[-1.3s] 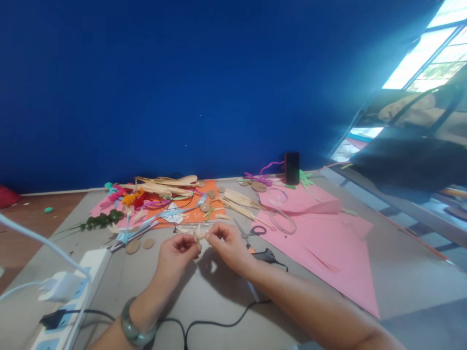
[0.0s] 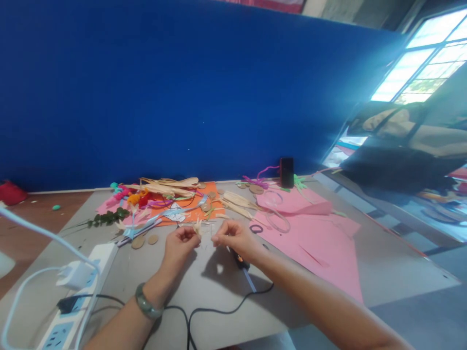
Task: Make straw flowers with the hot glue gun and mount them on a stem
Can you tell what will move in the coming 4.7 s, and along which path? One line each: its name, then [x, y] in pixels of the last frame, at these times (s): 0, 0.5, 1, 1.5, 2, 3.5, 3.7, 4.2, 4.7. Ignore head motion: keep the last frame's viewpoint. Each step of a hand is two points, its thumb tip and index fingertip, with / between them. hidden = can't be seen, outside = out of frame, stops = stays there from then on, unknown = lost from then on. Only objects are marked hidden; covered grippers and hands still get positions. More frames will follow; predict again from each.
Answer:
small pale straw flower: [198, 227] [201, 229] [200, 229] [201, 229] [202, 228] [206, 223] [207, 223] [206, 224] [210, 220]
left hand: [202, 236]/[197, 232] [204, 237]/[194, 226] [205, 237]/[195, 227] [204, 237]/[195, 227] [206, 237]/[196, 227] [207, 235]/[208, 241] [208, 236]/[208, 242] [207, 235]/[205, 242] [210, 239]/[207, 235]
right hand: [211, 234]/[220, 240] [211, 232]/[212, 239] [213, 233]/[215, 233] [214, 227]/[210, 236] [210, 237]/[215, 227] [205, 226]/[210, 206] [205, 227]/[211, 205] [205, 227]/[211, 207] [208, 223]/[215, 204]

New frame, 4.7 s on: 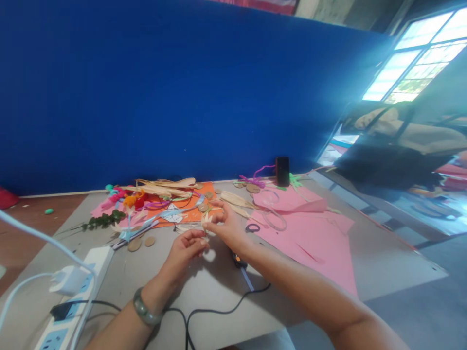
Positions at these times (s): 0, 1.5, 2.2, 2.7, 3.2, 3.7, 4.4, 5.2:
small pale straw flower: [207, 221] [205, 227] [203, 229] stops
black hot glue gun: [239, 260] [239, 260] [238, 253] [237, 236] [220, 230] [216, 227] stops
right hand: [205, 224]/[212, 204] [202, 227]/[205, 214] [262, 259]/[249, 253] [244, 246]/[239, 237] [223, 240]/[223, 239] [221, 237]/[223, 237] [221, 237]/[229, 244] [221, 238]/[229, 243]

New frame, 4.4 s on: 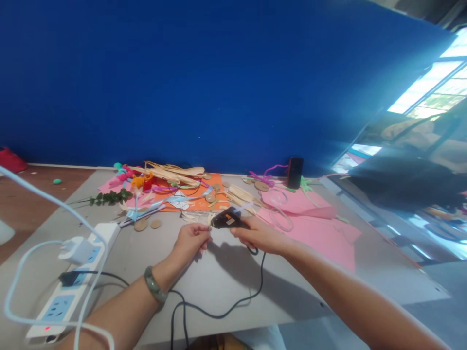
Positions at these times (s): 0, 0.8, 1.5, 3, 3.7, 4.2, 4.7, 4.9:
black hot glue gun: [229, 220] [229, 219] [229, 220] [228, 225] [228, 226] [228, 224] [238, 240] [235, 249]
left hand: [212, 234]/[211, 231] [211, 234]/[210, 231] [211, 233]/[210, 230] [213, 232]/[209, 230] [214, 233]/[210, 230] [213, 233]/[210, 230] [209, 228]/[207, 226] [209, 225]/[206, 223]
right hand: [231, 229]/[239, 237] [231, 230]/[239, 237] [231, 230]/[236, 235] [232, 236]/[229, 235] [232, 236]/[228, 234] [231, 235]/[229, 234] [251, 247]/[243, 240] [257, 256]/[243, 247]

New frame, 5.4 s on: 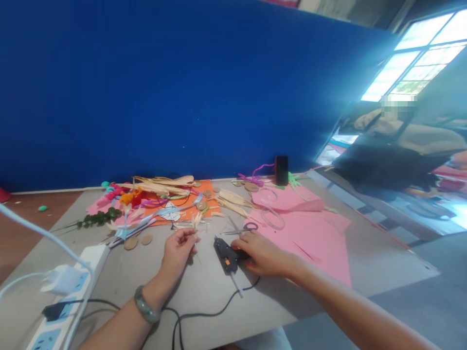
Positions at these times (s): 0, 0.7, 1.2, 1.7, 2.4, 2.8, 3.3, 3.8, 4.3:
small pale straw flower: [196, 223] [182, 214] [175, 210] [178, 212] [169, 208] [172, 208] [174, 208] [188, 215] [160, 203]
left hand: [196, 234]/[194, 231] [187, 225]/[183, 224] [180, 221]/[176, 219] [182, 222]/[178, 220] [174, 217]/[171, 214] [177, 218]/[175, 216] [179, 218]/[176, 217] [192, 227]/[188, 224] [166, 213]/[163, 212]
right hand: [249, 262]/[236, 253] [253, 261]/[239, 252] [231, 251]/[221, 243] [191, 231]/[191, 233] [218, 223]/[209, 213] [192, 234]/[192, 233] [227, 218]/[220, 217] [195, 214]/[195, 213] [195, 224]/[188, 222]

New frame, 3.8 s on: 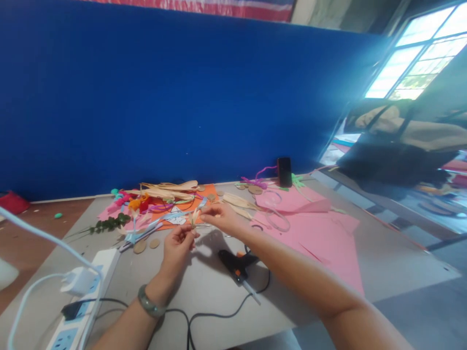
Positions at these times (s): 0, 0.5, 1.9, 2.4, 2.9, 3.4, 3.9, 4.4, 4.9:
small pale straw flower: [193, 219] [166, 208] [200, 223] [203, 224] [199, 223] [198, 221] [199, 222] [197, 227] [198, 233]
left hand: [197, 230]/[193, 227] [172, 217]/[169, 216] [202, 234]/[198, 231] [204, 234]/[200, 233] [199, 232]/[197, 231] [201, 233]/[196, 231] [202, 236]/[197, 231] [187, 226]/[190, 223] [193, 227]/[194, 229]
right hand: [200, 217]/[200, 217] [201, 228]/[193, 225] [205, 222]/[204, 221] [205, 221]/[207, 224] [199, 233]/[202, 231] [201, 233]/[202, 232] [202, 232]/[203, 235] [203, 233]/[204, 236] [205, 240]/[205, 242]

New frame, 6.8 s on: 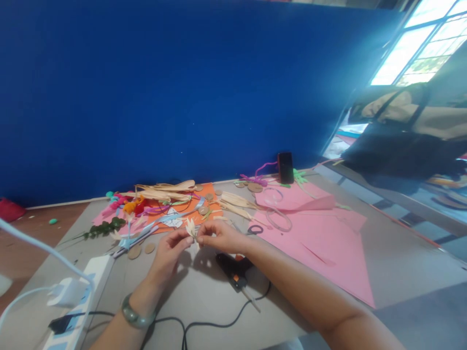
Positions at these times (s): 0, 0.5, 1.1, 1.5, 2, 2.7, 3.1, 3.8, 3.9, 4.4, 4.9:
right hand: [196, 239]/[199, 243] [198, 239]/[200, 243] [197, 244]/[199, 245] [198, 234]/[200, 235] [200, 234]/[201, 236] [201, 234]/[201, 238] [198, 236]/[199, 240] [199, 238]/[197, 240] [199, 239]/[197, 240] [199, 239]/[198, 242] [200, 227]/[203, 236]

